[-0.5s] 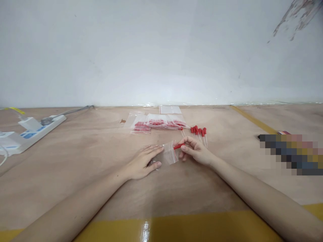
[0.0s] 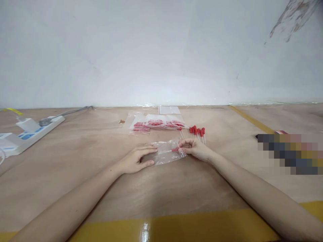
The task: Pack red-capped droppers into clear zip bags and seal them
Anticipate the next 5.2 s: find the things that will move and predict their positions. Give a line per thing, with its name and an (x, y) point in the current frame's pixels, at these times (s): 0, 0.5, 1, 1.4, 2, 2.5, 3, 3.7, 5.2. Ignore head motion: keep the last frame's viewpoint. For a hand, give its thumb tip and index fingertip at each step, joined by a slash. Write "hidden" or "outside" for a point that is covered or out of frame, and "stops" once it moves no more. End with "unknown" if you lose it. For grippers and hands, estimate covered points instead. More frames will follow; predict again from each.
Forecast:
red-capped dropper: hidden hidden (202, 133) (203, 131) (190, 138) (182, 144) (168, 150) hidden hidden
red-capped dropper: hidden hidden hidden hidden hidden hidden hidden (203, 136) (167, 150)
right hand: (179, 150)/(180, 147) (182, 146)/(181, 147) (195, 128)/(197, 128) (195, 126)/(197, 126) (192, 130)/(196, 133) (188, 138)/(191, 138) (176, 145)/(178, 146) (199, 133)/(203, 135) (175, 145)/(175, 148)

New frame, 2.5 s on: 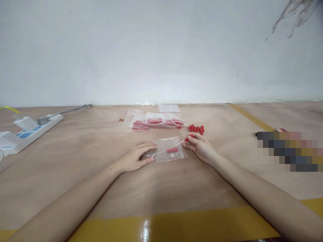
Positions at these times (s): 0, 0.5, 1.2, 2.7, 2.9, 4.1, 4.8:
red-capped dropper: (181, 143) (167, 149) hidden hidden hidden hidden hidden
red-capped dropper: hidden hidden (203, 134) (166, 148) (167, 147) (168, 150) hidden
red-capped dropper: hidden hidden hidden hidden hidden (196, 134) (186, 139)
right hand: (187, 136)/(190, 136) (175, 144)/(177, 144) (198, 132)/(202, 133) (174, 143)/(174, 146) (180, 142)/(180, 141) (197, 129)/(206, 127) (188, 136)/(194, 135)

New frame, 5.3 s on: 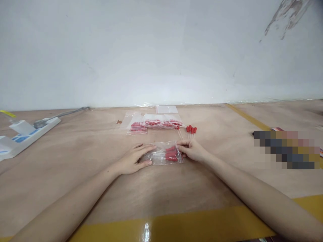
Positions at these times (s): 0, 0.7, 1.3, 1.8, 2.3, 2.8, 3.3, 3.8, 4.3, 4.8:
clear zip bag: (165, 153) (166, 153) (165, 152) (163, 152) (165, 151) (164, 152) (165, 151) (164, 150) (179, 130) (160, 120)
clear zip bag: hidden hidden hidden hidden hidden hidden hidden (130, 121) (129, 120) (121, 119)
red-capped dropper: hidden (202, 131) (176, 142) (166, 147) (164, 147) hidden hidden hidden hidden hidden
left hand: (152, 162)/(158, 147) (153, 162)/(158, 149) (153, 162)/(158, 146) (152, 162)/(158, 146) (151, 161)/(157, 150) (151, 161)/(158, 153) (151, 161)/(159, 151) (151, 160)/(157, 147) (123, 123)/(120, 124) (118, 124)/(114, 124)
right hand: (174, 147)/(174, 148) (205, 124)/(208, 123) (181, 137)/(187, 137) (173, 143)/(174, 142) (176, 145)/(182, 150) (171, 151)/(174, 148) (173, 151)/(175, 144) (171, 142)/(176, 143) (189, 119)/(195, 121) (170, 117)/(171, 114)

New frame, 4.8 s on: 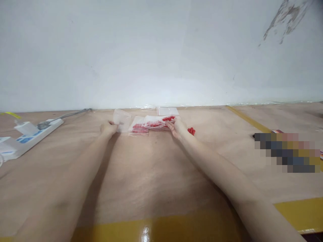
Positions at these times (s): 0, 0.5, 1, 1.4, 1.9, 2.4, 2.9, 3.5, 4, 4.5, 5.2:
clear zip bag: (123, 121) (127, 153) (163, 164) (166, 160) (169, 160) (167, 159) (169, 160) stops
red-capped dropper: hidden (190, 135) (198, 135) (190, 146) (180, 156) (170, 161) (169, 165) stops
red-capped dropper: hidden hidden hidden hidden hidden hidden hidden hidden (190, 134) (189, 133) (196, 142)
left hand: (120, 125)/(115, 125) (119, 151)/(122, 142) (153, 177)/(161, 160) (160, 173)/(165, 159) (161, 172)/(165, 156) (160, 170)/(166, 155) (157, 168)/(164, 159) (158, 168)/(163, 159) (158, 168)/(163, 159) stops
right hand: (171, 119)/(171, 116) (191, 131)/(195, 133) (198, 126)/(203, 126) (195, 135)/(201, 136) (187, 157)/(188, 152) (178, 163)/(178, 160) (184, 139)/(187, 139) (180, 137)/(182, 137) (186, 132)/(187, 133) (188, 130)/(188, 129) (191, 142)/(196, 128)

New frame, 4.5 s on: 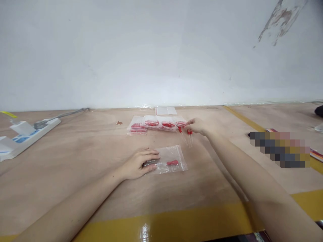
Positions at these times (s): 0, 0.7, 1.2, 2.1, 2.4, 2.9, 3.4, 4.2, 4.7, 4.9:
red-capped dropper: (187, 132) (194, 141) (187, 148) (167, 160) (168, 160) (168, 160) (167, 160) hidden hidden hidden
red-capped dropper: (182, 134) (182, 134) (182, 134) (182, 134) (183, 136) (190, 142) (184, 141) (165, 157) stops
left hand: (156, 167)/(162, 158) (156, 169)/(162, 158) (157, 170)/(162, 152) (157, 171)/(162, 154) (157, 171)/(162, 154) (158, 171)/(162, 154) (158, 170)/(160, 150) (157, 170)/(160, 150) (158, 171)/(162, 153) (158, 170)/(162, 153)
right hand: (186, 129)/(186, 128) (189, 141)/(194, 127) (188, 143)/(190, 138) (182, 146)/(183, 145) (179, 134)/(182, 131) (187, 140)/(185, 131) (187, 138)/(193, 135) (178, 155)/(173, 154) (187, 133)/(191, 129) (189, 132)/(192, 129)

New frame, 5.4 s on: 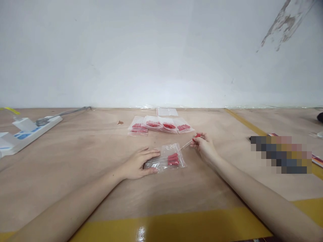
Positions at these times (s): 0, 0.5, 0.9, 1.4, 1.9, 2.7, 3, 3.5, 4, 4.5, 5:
clear zip bag: (166, 158) (165, 157) (164, 157) (166, 157) (165, 158) (165, 158) (164, 158) (165, 157) (166, 159) (163, 153) (164, 148)
red-capped dropper: (189, 143) (169, 154) (165, 155) (164, 156) (165, 156) hidden hidden hidden hidden hidden hidden
red-capped dropper: (193, 140) (192, 141) (192, 141) (192, 141) (194, 143) (174, 151) (167, 155) hidden hidden hidden hidden
left hand: (157, 171)/(162, 154) (157, 172)/(161, 149) (157, 170)/(160, 149) (156, 171)/(162, 153) (156, 172)/(161, 154) (157, 172)/(162, 150) (156, 172)/(161, 150) (156, 171)/(161, 149) (157, 172)/(162, 153) (157, 159)/(157, 149) (160, 159)/(163, 150)
right hand: (194, 139)/(198, 134) (177, 150)/(180, 149) (173, 150)/(174, 151) (195, 136)/(192, 134) (198, 144)/(199, 144) (180, 151)/(179, 146) (178, 153)/(179, 152) (172, 147)/(173, 150) (174, 150)/(173, 145) (175, 156)/(171, 151) (168, 157)/(169, 155)

